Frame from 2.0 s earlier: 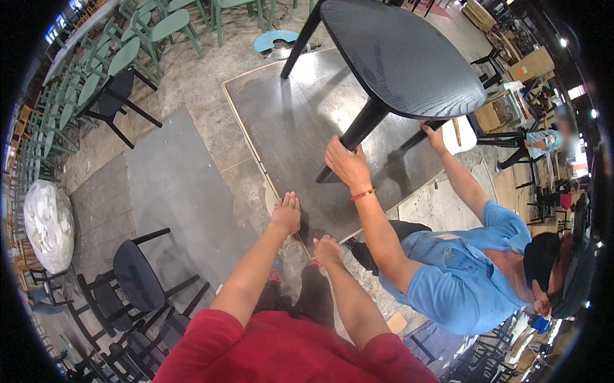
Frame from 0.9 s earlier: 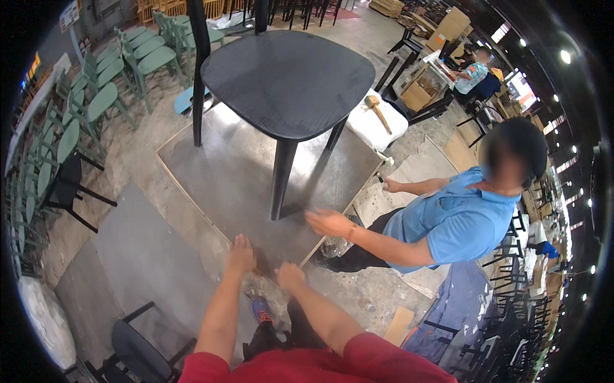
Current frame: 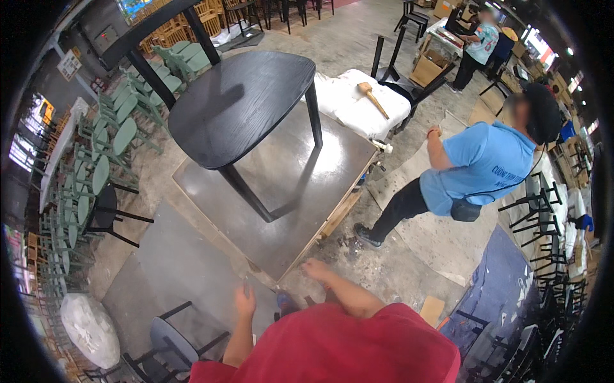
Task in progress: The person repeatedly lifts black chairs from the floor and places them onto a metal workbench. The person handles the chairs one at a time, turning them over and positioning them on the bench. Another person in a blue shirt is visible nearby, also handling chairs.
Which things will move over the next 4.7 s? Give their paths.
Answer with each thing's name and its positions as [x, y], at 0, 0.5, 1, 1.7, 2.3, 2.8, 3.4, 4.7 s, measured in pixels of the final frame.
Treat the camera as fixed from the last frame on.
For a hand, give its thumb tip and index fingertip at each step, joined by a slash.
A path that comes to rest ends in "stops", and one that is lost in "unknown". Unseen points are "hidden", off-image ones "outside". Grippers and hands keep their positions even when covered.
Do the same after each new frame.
black wooden chair: [240, 103] [240, 103] [240, 103] [240, 103] [240, 103] [248, 104] [282, 101] [280, 95]
left hand: [254, 289]/[247, 283] [276, 330]/[276, 332] [263, 331]/[257, 324] outside/[276, 376] [240, 272]/[247, 262] [254, 216]/[235, 214] [291, 191]/[274, 188] outside
right hand: [304, 265]/[308, 265] [362, 260]/[364, 259] [236, 324]/[230, 319] [358, 254]/[363, 248] [328, 228]/[324, 231] [295, 93]/[282, 99] [345, 99]/[340, 101] [379, 303]/[382, 297]

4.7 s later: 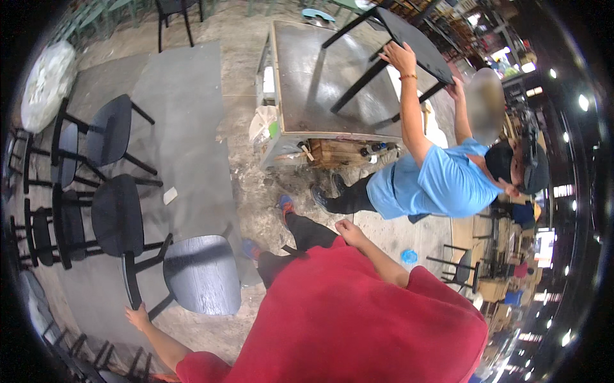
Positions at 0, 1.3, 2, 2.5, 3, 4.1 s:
black wooden chair: [201, 275] [234, 273] [232, 272] [236, 269] [240, 258] [302, 254]
left hand: [140, 304]/[125, 306] [186, 308]/[184, 311] [186, 310]/[184, 311] [184, 303]/[180, 306] [173, 266]/[172, 272] [239, 250]/[242, 260]
right hand: [337, 226]/[339, 227] [335, 244]/[337, 245] [328, 244]/[330, 245] [330, 244]/[332, 244] [335, 243]/[335, 244] [330, 236]/[330, 230]

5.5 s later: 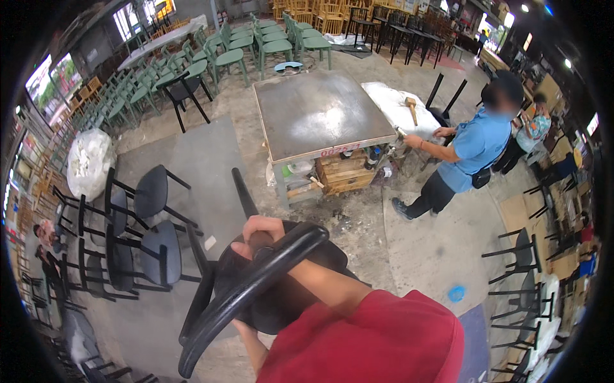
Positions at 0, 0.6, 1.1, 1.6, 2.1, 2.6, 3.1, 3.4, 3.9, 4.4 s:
black wooden chair: [278, 282] [265, 288] [244, 251] [311, 122] [334, 67] [326, 67] [320, 66] [321, 64] [321, 60] [320, 59]
left hand: [222, 311]/[232, 299] [205, 322]/[211, 312] [164, 281]/[174, 276] [168, 130]/[166, 131] [263, 52]/[253, 62] [276, 53]/[272, 63] [272, 47]/[268, 59] [268, 46]/[262, 59] [278, 172]/[283, 183] [285, 261]/[287, 270]
right hand: [234, 247]/[248, 243] [298, 241]/[302, 224] [282, 194]/[287, 194] [369, 67]/[362, 68] [367, 42]/[363, 48] [353, 48]/[352, 55] [347, 44]/[347, 52] [356, 46]/[360, 53] [372, 54]/[370, 63] [371, 55]/[370, 62]

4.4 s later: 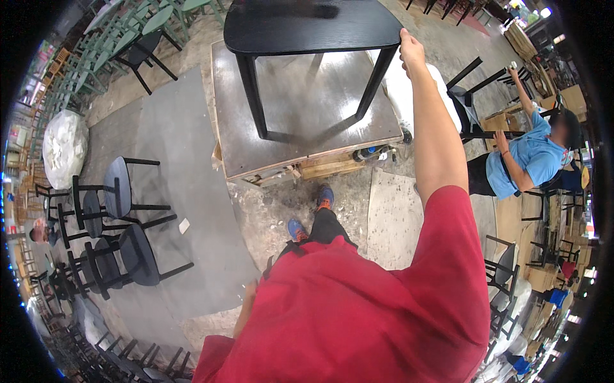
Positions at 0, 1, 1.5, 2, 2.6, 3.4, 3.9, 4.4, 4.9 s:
black wooden chair: [312, 21] [306, 22] [310, 22] [306, 24] [288, 24] [276, 41] [287, 43] [291, 35] [162, 42]
left hand: [256, 273]/[259, 280] [229, 41]/[232, 56] [225, 40]/[231, 59] [222, 43]/[229, 62] [219, 37]/[213, 44] [247, 80]/[247, 87] [250, 86]/[247, 92] [248, 92]/[246, 95] [246, 80]/[244, 82]
right hand: [403, 29]/[399, 38] [372, 225]/[360, 230] [359, 219]/[350, 224] [359, 220]/[351, 228] [371, 193]/[364, 198] [394, 168]/[395, 169] [396, 155]/[401, 154] [362, 78]/[366, 80] [353, 58]/[356, 61]

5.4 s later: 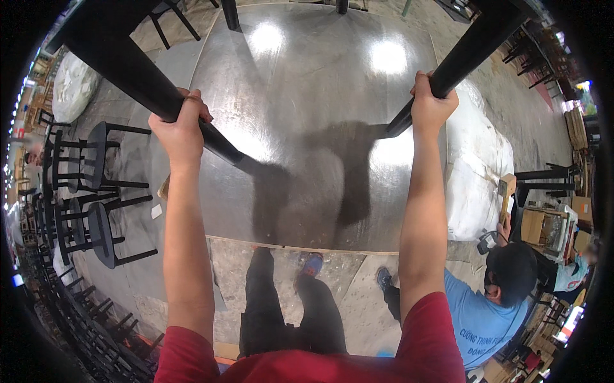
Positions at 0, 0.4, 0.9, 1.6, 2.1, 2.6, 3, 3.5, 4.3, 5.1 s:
black wooden chair: [96, 19] [117, 20] [125, 19] [124, 23] [269, 15] [346, 26] outside outside outside outside
left hand: [196, 93]/[193, 97] [201, 74]/[199, 80] [206, 69]/[205, 76] [208, 79]/[208, 86] [201, 137]/[197, 141] [185, 141]/[185, 142] [191, 179]/[182, 168] [187, 316]/[181, 312] unknown
right hand: [420, 74]/[422, 80] [415, 56]/[417, 61] [413, 46]/[416, 52] [406, 37]/[411, 41] [418, 85]/[423, 89] [402, 166]/[409, 171] [393, 244]/[406, 239] [393, 255]/[394, 253] [339, 322]/[340, 319] [560, 129]/[521, 126]

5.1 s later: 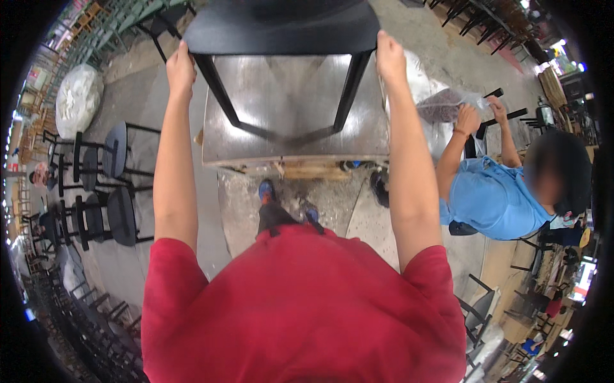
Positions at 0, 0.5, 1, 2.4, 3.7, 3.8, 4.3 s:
left hand: [182, 41]/[189, 57] [172, 51]/[184, 65] [185, 40]/[192, 51] [180, 47]/[186, 63] [184, 44]/[189, 54] [183, 43]/[183, 58] [179, 42]/[183, 56]
right hand: [381, 31]/[375, 42] [384, 30]/[376, 40] [378, 105]/[363, 121] [387, 37]/[377, 51] [359, 193]/[357, 199] [357, 206]/[354, 211] [362, 227]/[359, 233]

